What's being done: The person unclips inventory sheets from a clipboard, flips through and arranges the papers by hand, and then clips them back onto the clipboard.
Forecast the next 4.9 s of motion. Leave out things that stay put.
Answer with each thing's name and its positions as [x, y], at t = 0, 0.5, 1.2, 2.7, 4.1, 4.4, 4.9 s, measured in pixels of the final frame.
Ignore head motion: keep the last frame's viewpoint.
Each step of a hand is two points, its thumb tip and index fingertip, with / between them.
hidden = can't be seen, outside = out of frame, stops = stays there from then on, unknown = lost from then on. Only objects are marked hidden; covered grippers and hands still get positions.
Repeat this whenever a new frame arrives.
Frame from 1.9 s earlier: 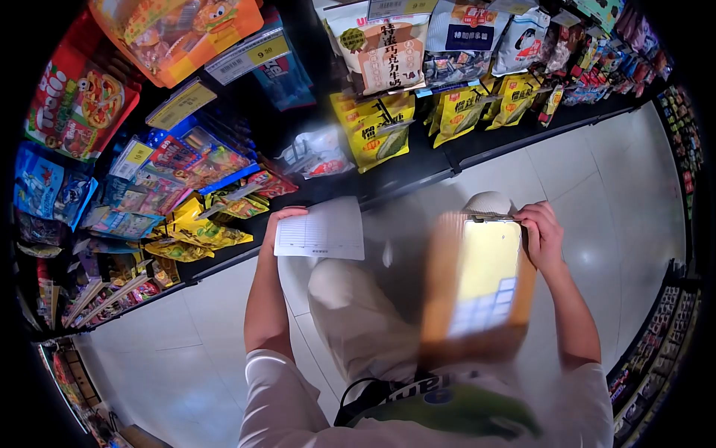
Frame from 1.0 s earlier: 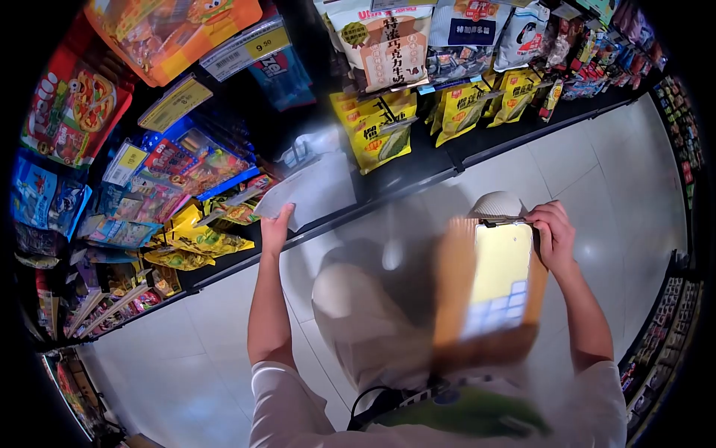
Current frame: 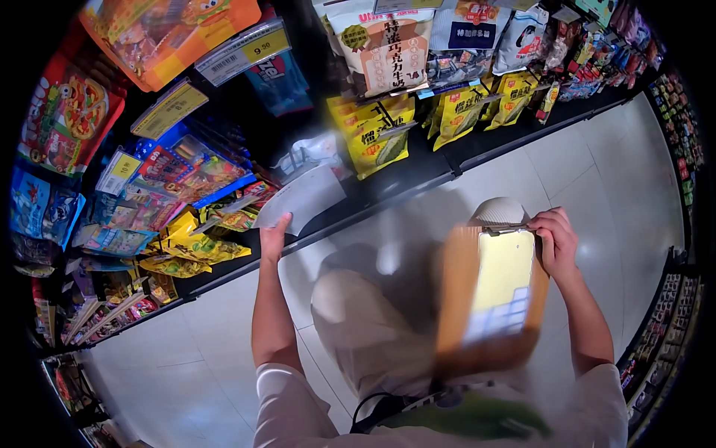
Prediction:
wooden clipboard with metal clip: [492, 297] [493, 295] [489, 293] [489, 300] [445, 341] stops
stack of white inventory sheets: [302, 199] [298, 202] [282, 204] [267, 281] [360, 273] [343, 263] [321, 280]
left hand: [288, 214]/[281, 205] [285, 215]/[279, 207] [261, 232]/[256, 223] [285, 304]/[316, 302] [321, 304]/[314, 278] [299, 314]/[295, 287] [279, 317]/[286, 293]
right hand: [539, 226]/[536, 224] [538, 226]/[536, 224] [538, 223]/[534, 223] [531, 233]/[532, 226] [430, 231]/[434, 214] [392, 195]/[393, 191] [471, 122]/[442, 123]

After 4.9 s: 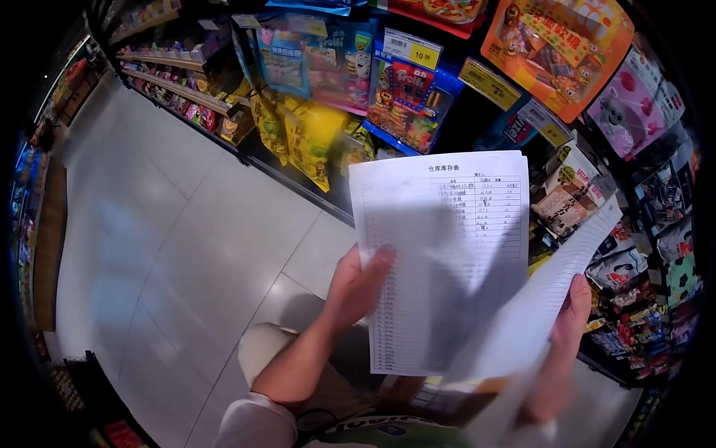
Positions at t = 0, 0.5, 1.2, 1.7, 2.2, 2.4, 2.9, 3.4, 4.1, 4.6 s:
stack of white inventory sheets: [441, 263] [405, 236] [410, 217] [432, 228] [430, 233] [429, 231] [408, 217] [405, 225] [386, 238] [411, 218]
second bunch of white inventory sheets: [537, 314] [467, 283] [570, 281] [603, 356] [603, 361] [603, 357] [593, 258] [551, 212] hidden hidden
left hand: [386, 251]/[399, 244] [387, 268]/[387, 249] [346, 234]/[366, 220] [352, 239]/[368, 221] [352, 236]/[365, 221] [351, 234]/[364, 218] [347, 223]/[366, 217] [384, 256]/[404, 240] [386, 274]/[408, 255] [371, 267]/[392, 250]
right hand: [578, 273]/[564, 261] [526, 277]/[519, 269] [579, 270]/[570, 251] [600, 284]/[579, 299] [591, 275]/[581, 299] [591, 275]/[578, 296] [633, 279]/[624, 261] [557, 289]/[571, 273] [426, 299]/[426, 279] [393, 303]/[397, 267]

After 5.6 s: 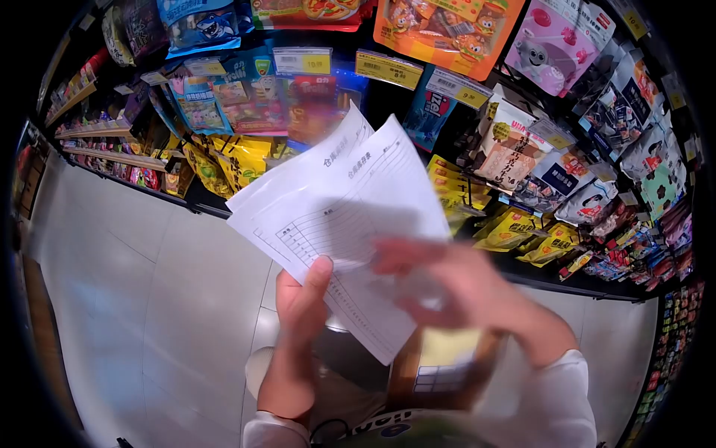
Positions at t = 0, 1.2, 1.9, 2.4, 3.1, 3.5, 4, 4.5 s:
stack of white inventory sheets: [349, 230] [392, 217] [394, 219] [398, 222] [397, 220] [399, 219] [416, 208] [432, 198]
left hand: [319, 260]/[331, 234] [374, 218]/[370, 212] [377, 219]/[372, 214] [378, 226]/[373, 221] [382, 227]/[377, 218] [382, 225]/[376, 216] [381, 225]/[378, 227] [375, 234]/[378, 222]
right hand: [405, 307]/[383, 239] [418, 228]/[420, 222] [417, 226]/[421, 217] [420, 226]/[424, 217] [420, 224]/[422, 222] [423, 226]/[421, 224] [451, 214]/[441, 205] [485, 207]/[467, 195]

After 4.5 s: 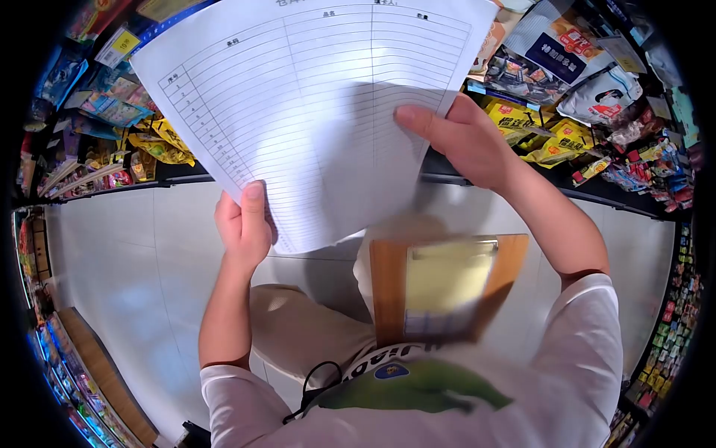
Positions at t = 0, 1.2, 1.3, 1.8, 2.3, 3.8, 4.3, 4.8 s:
wooden clipboard with metal clip: [445, 289] [458, 279] [459, 279] [455, 278] [459, 274] [463, 269] [462, 266] [454, 265]
stack of white inventory sheets: [313, 118] [436, 303] [437, 305] [445, 283] [450, 280] [459, 272] stops
left hand: [249, 190]/[263, 167] [387, 284]/[394, 286] [392, 288]/[400, 290] [403, 273]/[403, 281] [407, 272]/[411, 279] [418, 258]/[420, 272] stops
right hand: [401, 111]/[379, 96] [497, 209]/[496, 186] [498, 208]/[496, 184] [484, 205]/[492, 191] [485, 200]/[492, 192] stops

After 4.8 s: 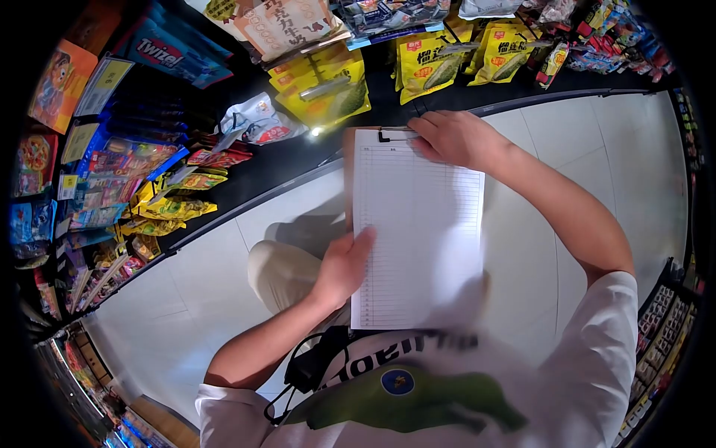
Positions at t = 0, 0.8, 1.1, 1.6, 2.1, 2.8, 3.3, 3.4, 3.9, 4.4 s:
left hand: [369, 231]/[380, 242] [369, 224]/[383, 232] [368, 222]/[382, 236] [371, 226]/[385, 236] [372, 231]/[384, 240] [366, 231]/[381, 240] [367, 230]/[379, 235] [367, 229]/[379, 234] [366, 225]/[380, 235] [363, 226]/[364, 232]

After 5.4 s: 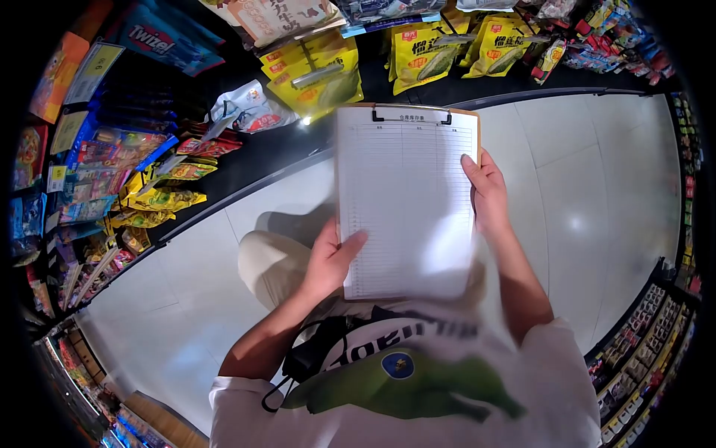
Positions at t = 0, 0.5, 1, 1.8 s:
wooden clipboard with metal clip: [408, 204] [390, 189] [384, 196] [347, 229]
stack of white inventory sheets: [408, 206] [390, 192] [385, 198] [349, 231]
left hand: [361, 234]/[364, 212] [340, 219]/[347, 203] [336, 230]/[341, 211] [314, 248]/[320, 235]
right hand: [464, 159]/[457, 145] [455, 209]/[479, 156] [410, 264]/[407, 220] [361, 149]/[353, 116]

